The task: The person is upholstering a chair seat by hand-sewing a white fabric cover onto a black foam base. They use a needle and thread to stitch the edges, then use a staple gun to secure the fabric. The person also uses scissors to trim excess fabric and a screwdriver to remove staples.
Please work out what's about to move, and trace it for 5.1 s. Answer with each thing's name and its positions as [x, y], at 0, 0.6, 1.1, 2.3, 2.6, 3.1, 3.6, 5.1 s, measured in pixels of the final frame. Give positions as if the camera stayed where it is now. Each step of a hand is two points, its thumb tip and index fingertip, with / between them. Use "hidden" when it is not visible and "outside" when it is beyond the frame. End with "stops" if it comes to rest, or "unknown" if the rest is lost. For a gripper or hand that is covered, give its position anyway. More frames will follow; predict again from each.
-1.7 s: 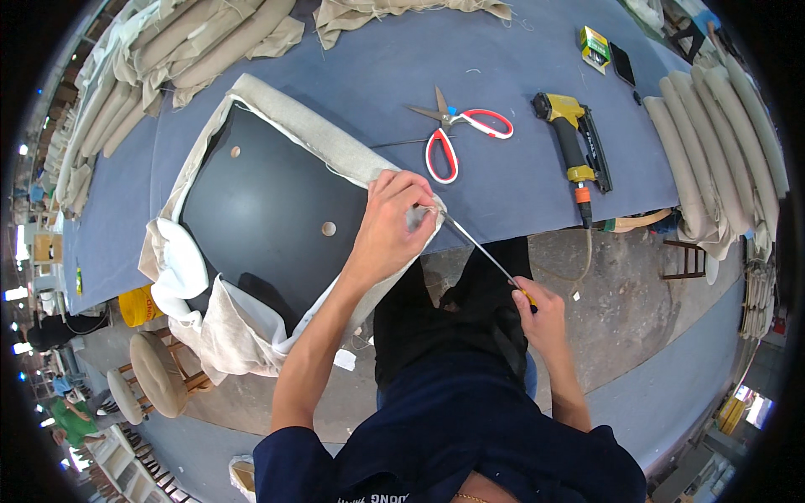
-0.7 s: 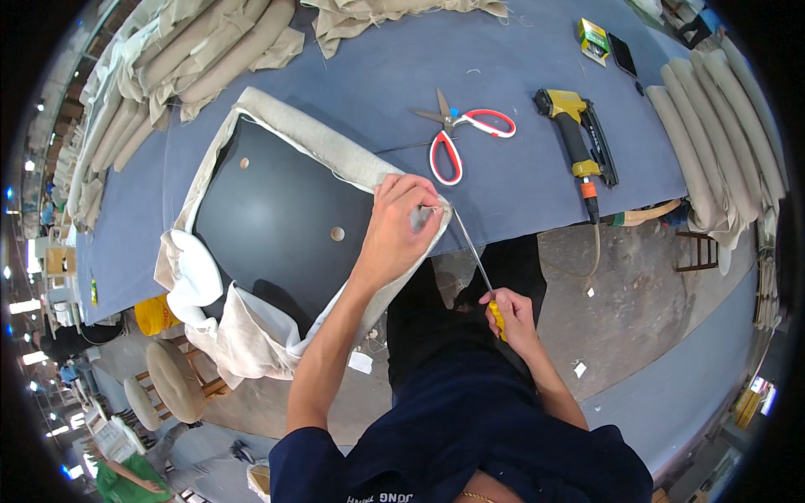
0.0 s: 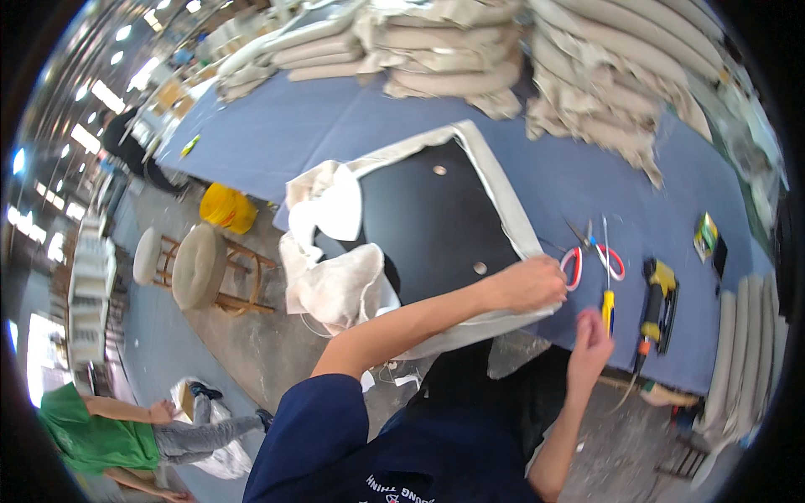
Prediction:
chair seat with black base and off-white fabric cover: [421, 233] [415, 238] [426, 241] [453, 55] [416, 86] [413, 93] [442, 62] outside
left hand: [558, 304]/[554, 297] [557, 252]/[540, 250] [553, 234]/[540, 222] [440, 102]/[412, 62] [423, 87]/[389, 69] outside outside outside
right hand: [579, 321]/[579, 316] [489, 317]/[489, 307] [476, 325]/[481, 313] outside/[521, 10] outside/[487, 12] outside/[478, 14] outside outside

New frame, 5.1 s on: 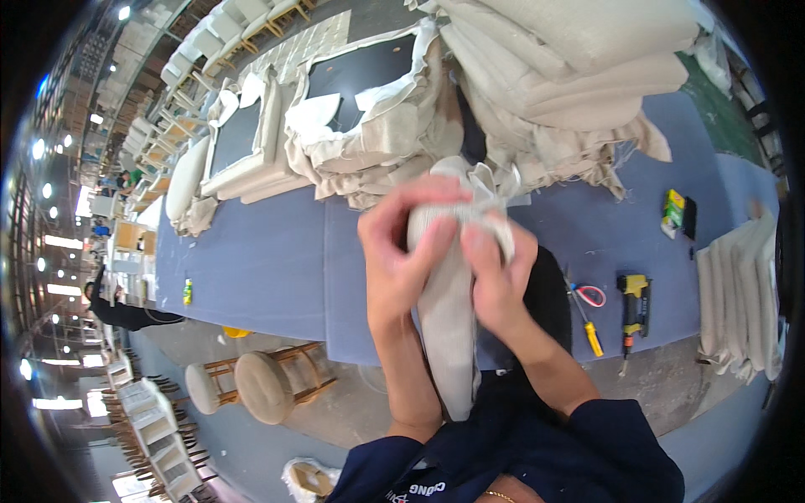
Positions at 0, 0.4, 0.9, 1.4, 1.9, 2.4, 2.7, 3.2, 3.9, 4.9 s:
chair seat with black base and off-white fabric cover: [453, 289] [527, 288] [537, 298] [543, 286] [467, 307] [483, 346] [493, 351] [439, 312] [398, 375] [458, 340]
red and white scissors: [581, 293] [581, 293] [581, 293] [581, 293] [581, 293] [581, 293] [581, 293] [585, 294] [615, 262] [612, 255]
left hand: [453, 222]/[452, 199] [565, 151]/[558, 141] [568, 202]/[562, 181] [572, 208]/[571, 182] [491, 186]/[501, 174] [476, 418]/[495, 371] [497, 429]/[473, 367] [335, 382]/[297, 333] [368, 342]/[349, 303] [427, 322]/[411, 277]
right hand: [467, 227]/[460, 245] [588, 143]/[573, 162] [591, 179]/[565, 202] [597, 190]/[579, 220] [510, 185]/[495, 204] [486, 427]/[487, 410] [472, 440]/[476, 424] [571, 308]/[574, 299] [619, 274]/[623, 271] [586, 313]/[584, 301]

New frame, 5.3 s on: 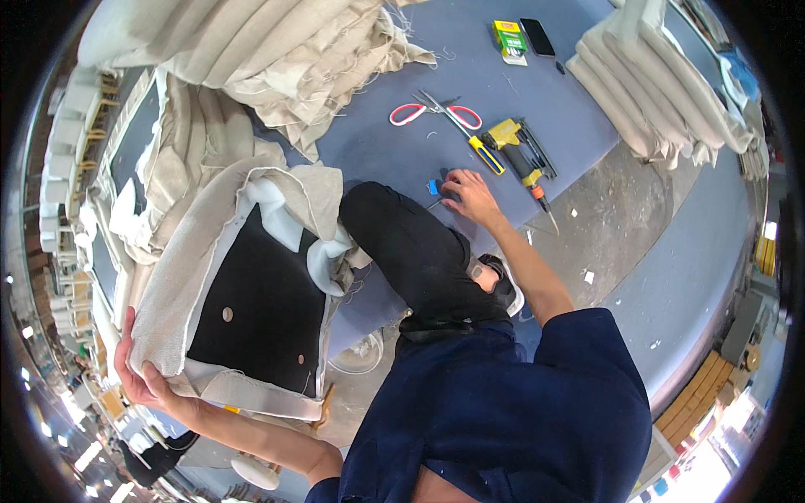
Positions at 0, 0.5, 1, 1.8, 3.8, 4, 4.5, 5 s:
chair seat with black base and off-white fabric cover: [245, 292] [239, 291] [207, 309] [211, 361] [195, 365] [200, 354] [193, 340] [222, 264]
small flat blue piece: [433, 187] [434, 189] [414, 206] [296, 317] hidden hidden hidden [397, 200]
left hand: [143, 359]/[127, 332] [150, 356]/[132, 329] [181, 364]/[152, 332] [276, 381]/[172, 324] [220, 360]/[115, 329] [241, 356]/[180, 388] [220, 377]/[182, 381] [179, 322]/[158, 280]
right hand: [446, 204]/[444, 190] [440, 207]/[438, 198] [446, 182]/[447, 178] [251, 333]/[218, 326] [225, 354]/[177, 369] [221, 360]/[178, 373] [204, 357]/[166, 365] [189, 342]/[149, 310]

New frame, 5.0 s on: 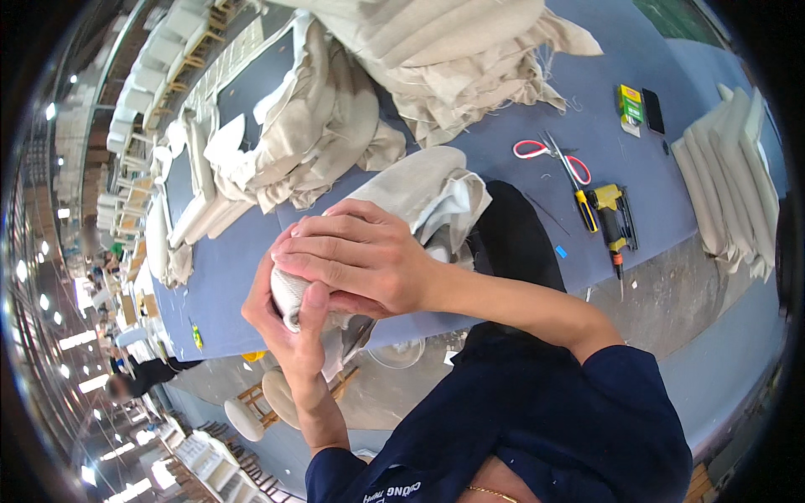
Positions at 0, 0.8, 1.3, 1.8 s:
chair seat with black base and off-white fabric cover: [384, 245] [314, 272] [318, 310] [311, 309]
yellow and black pneumatic staple gun: [613, 218] [614, 212] [596, 210] [285, 430]
left hand: [324, 286]/[292, 232] [287, 256]/[250, 211] [312, 264]/[278, 210] [322, 259]/[280, 196]
right hand: [313, 304]/[286, 261] [604, 215]/[623, 194] [599, 192]/[589, 178] [436, 272]/[375, 249]

